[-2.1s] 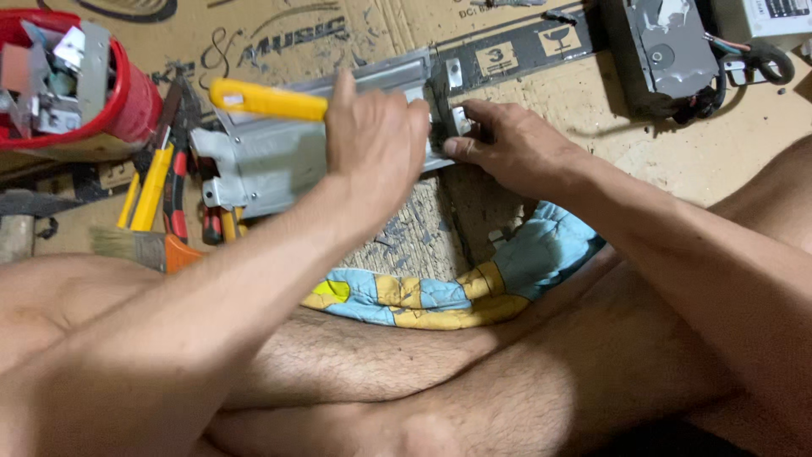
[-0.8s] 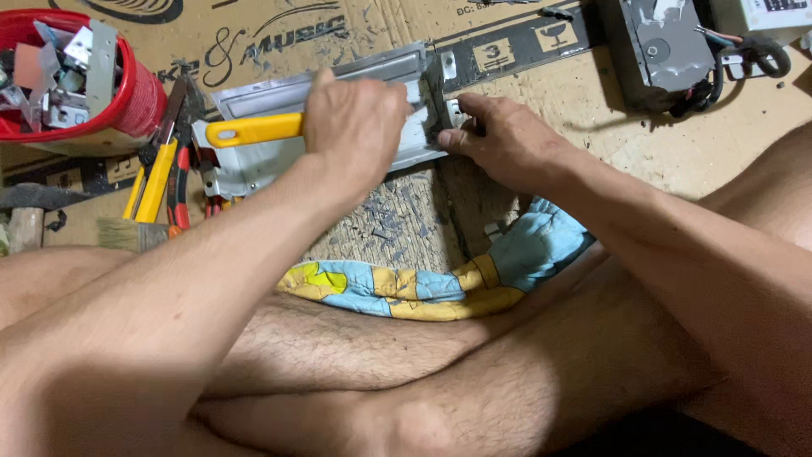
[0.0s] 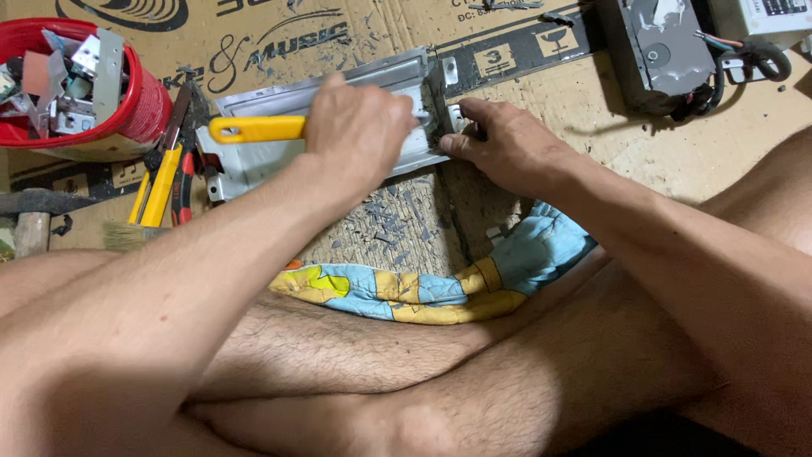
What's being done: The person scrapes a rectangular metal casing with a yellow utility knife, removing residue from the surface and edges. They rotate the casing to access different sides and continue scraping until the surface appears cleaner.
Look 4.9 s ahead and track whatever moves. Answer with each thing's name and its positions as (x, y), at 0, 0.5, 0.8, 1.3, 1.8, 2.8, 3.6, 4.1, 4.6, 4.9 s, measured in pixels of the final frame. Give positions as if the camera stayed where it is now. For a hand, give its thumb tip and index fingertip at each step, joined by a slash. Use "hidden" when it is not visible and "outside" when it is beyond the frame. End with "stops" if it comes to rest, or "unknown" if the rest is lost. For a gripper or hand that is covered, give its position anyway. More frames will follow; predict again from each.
yellow-handled knife: (315, 127) (323, 145) (332, 122) (316, 134) (311, 148) (312, 121) (317, 144) (322, 140) (310, 143) (313, 141)
left hand: (415, 133)/(385, 140) (415, 129)/(399, 142) (419, 125)/(394, 141) (425, 136)/(387, 142) (395, 145)/(384, 160) (421, 129)/(385, 130) (387, 126)/(392, 131) (400, 135)/(386, 148) (382, 137)/(379, 139) (386, 132)/(388, 139)
right hand: (440, 141)/(454, 146) (441, 139)/(464, 145) (441, 142)/(451, 137) (442, 138)/(457, 140) (446, 142)/(455, 138) (440, 139)/(446, 140) (439, 135)/(450, 102) (441, 137)/(456, 101) (440, 136)/(444, 126) (441, 136)/(449, 123)

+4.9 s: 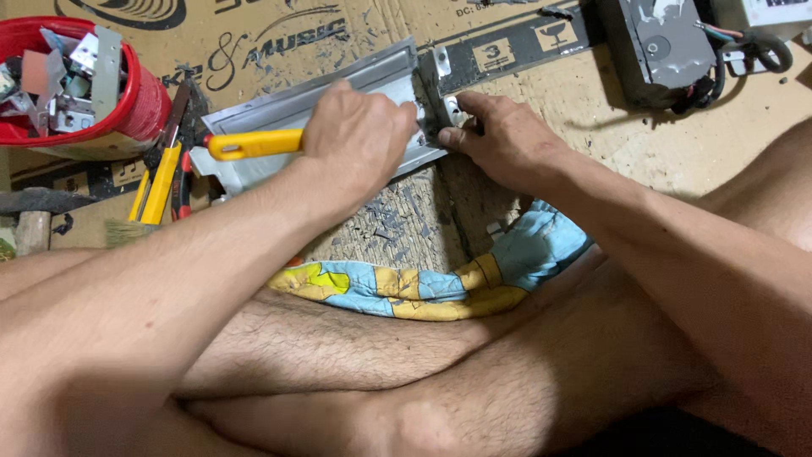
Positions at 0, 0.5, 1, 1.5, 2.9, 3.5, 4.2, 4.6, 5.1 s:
rectangular metal casing: (320, 127) (320, 122) (323, 121) (323, 121) (421, 52) (485, 69) (460, 83) (458, 81) (461, 72)
yellow-handled knife: (312, 140) (324, 135) (326, 136) (335, 152) (314, 265) (331, 228) (311, 207) (319, 191) (318, 187)
left hand: (386, 130)/(387, 136) (406, 116)/(395, 141) (370, 123)/(384, 147) (372, 133)/(393, 155) (397, 213)/(396, 214) (393, 195)/(397, 194) (381, 211)/(382, 218) (399, 204)/(386, 214) (399, 200)/(383, 206)
right hand: (440, 133)/(449, 120) (440, 131)/(462, 134) (441, 129)/(452, 128) (438, 133)/(455, 100) (490, 120)/(494, 36) (481, 173)/(475, 160) (482, 169)/(479, 161) (492, 164)/(479, 158) (498, 164)/(489, 157)

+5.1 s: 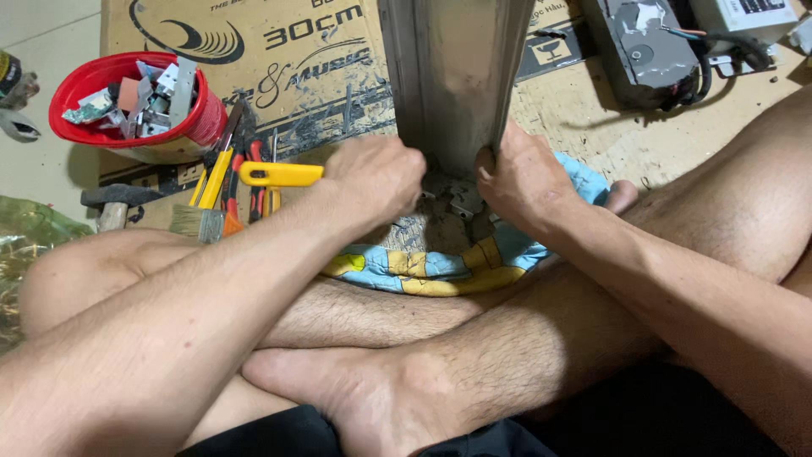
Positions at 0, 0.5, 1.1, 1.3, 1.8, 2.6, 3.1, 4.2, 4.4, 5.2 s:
yellow-handled knife: (335, 175) (337, 167) (336, 168) (334, 159) (329, 171) (356, 194) (376, 211) (360, 194) (352, 193) (341, 214)
left hand: (405, 187)/(392, 195) (410, 180)/(397, 187) (415, 182)/(398, 189) (409, 182)/(393, 185) (408, 182)/(396, 191) (411, 177)/(409, 189) (431, 195)/(434, 213) (422, 163)/(416, 179) (416, 191)/(407, 200) (412, 202)/(410, 214)
right hand: (490, 151)/(484, 147) (487, 149)/(480, 143) (486, 154)/(485, 149) (485, 155)/(484, 145) (489, 156)/(485, 144) (484, 153)/(485, 145) (483, 157)/(474, 144) (478, 155)/(479, 142) stops

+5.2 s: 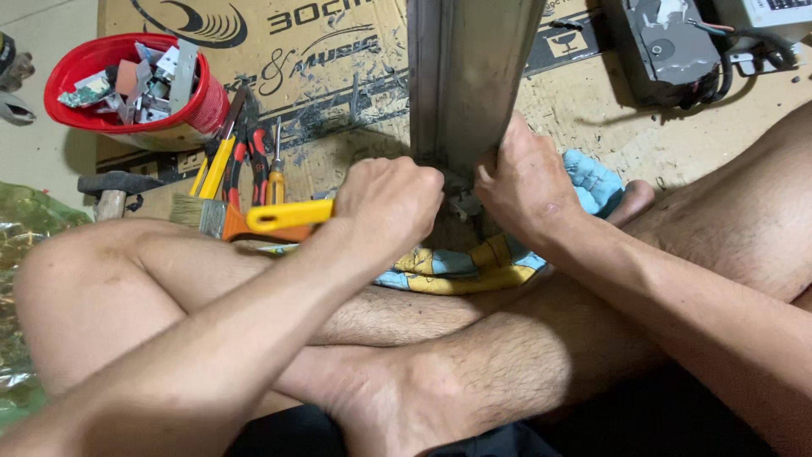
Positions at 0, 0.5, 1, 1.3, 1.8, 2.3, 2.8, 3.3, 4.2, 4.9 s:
rectangular metal casing: (469, 70) (472, 71) (456, 70) (462, 75) (463, 85) (462, 81) (467, 81) (493, 38) (448, 90) (406, 96)
yellow-handled knife: (346, 208) (352, 246) (363, 237) (367, 227) (347, 162) (331, 161) (336, 167) (304, 193) (262, 230) (262, 230)
small screwdriver with amber handle: (277, 173) (277, 173) (277, 173) (277, 173) (277, 173) (277, 173) (277, 173) (277, 173) (283, 153) (370, 181)
left hand: (420, 198)/(417, 210) (417, 207)/(418, 212) (425, 200)/(429, 211) (431, 206)/(430, 217) (419, 188)/(408, 190) (405, 183)/(392, 185) (402, 180)/(391, 187) (381, 174)/(373, 185) (300, 163)/(285, 155) (351, 172)/(378, 188)
right hand: (489, 149)/(490, 142) (485, 149)/(491, 138) (487, 154)/(490, 145) (487, 151)/(492, 146) (492, 151)/(492, 149) (495, 153)/(496, 152) (496, 151)/(499, 153) (491, 114)/(490, 116) (438, 131)/(462, 143) (437, 135)/(450, 154)

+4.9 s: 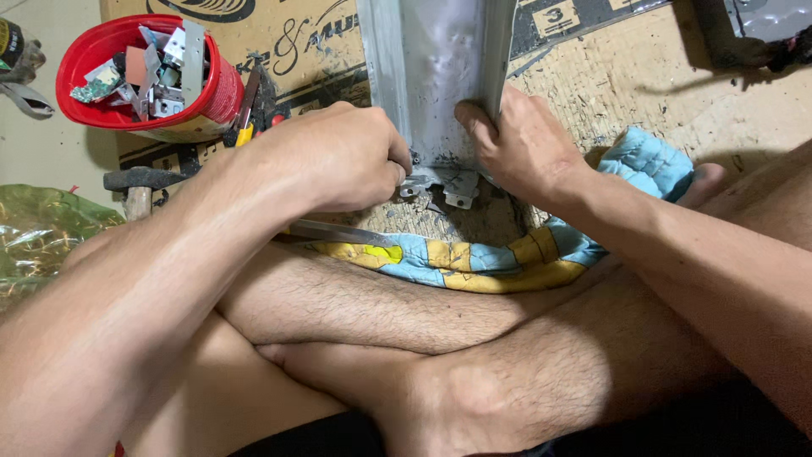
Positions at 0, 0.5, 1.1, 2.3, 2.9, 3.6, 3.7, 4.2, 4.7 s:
rectangular metal casing: (438, 70) (421, 67) (426, 64) (416, 60) (415, 65) (425, 63) (428, 70) (426, 71) (431, 63)
small screwdriver with amber handle: (403, 178) (393, 182) hidden (399, 181) (405, 181) (418, 185) (420, 186) (429, 189) (417, 186)
left hand: (382, 168)/(411, 180) (402, 177)/(405, 191) (396, 198)/(412, 206) (383, 188)/(403, 183) (385, 172)/(391, 181) (390, 179)/(396, 185) (425, 194)/(431, 201) (401, 205)/(411, 206) (405, 200)/(409, 206)
right hand: (474, 114)/(489, 135) (458, 107)/(472, 119) (456, 118)/(476, 128) (457, 117)/(472, 126) (458, 115)/(474, 122) (459, 121)/(473, 118) (462, 116)/(474, 124) (460, 118)/(473, 130) (455, 114)/(469, 121)

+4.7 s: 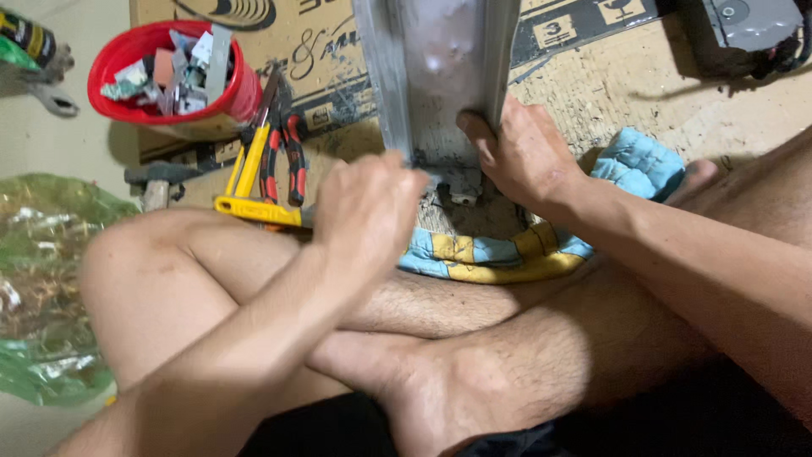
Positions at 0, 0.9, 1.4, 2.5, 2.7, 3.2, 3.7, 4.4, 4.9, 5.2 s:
rectangular metal casing: (438, 70) (441, 67) (442, 63) (453, 53) (454, 45) (450, 52) (462, 52) stops
small screwdriver with amber handle: (423, 180) (401, 174) (421, 177) hidden hidden hidden hidden hidden hidden hidden
left hand: (412, 193)/(415, 200) (402, 200)/(422, 199) (394, 185)/(414, 183) (392, 176)/(400, 191) (428, 185)/(431, 184) (385, 182)/(386, 193) (409, 178)/(412, 187) (395, 160)/(405, 166) (393, 170)/(405, 181) (398, 170)/(408, 173)
right hand: (459, 116)/(472, 124) (465, 113)/(476, 121) (467, 120)/(482, 123) (471, 115)/(481, 125) (467, 115)/(480, 119) (465, 121)/(483, 126) (472, 109)/(483, 112) stops

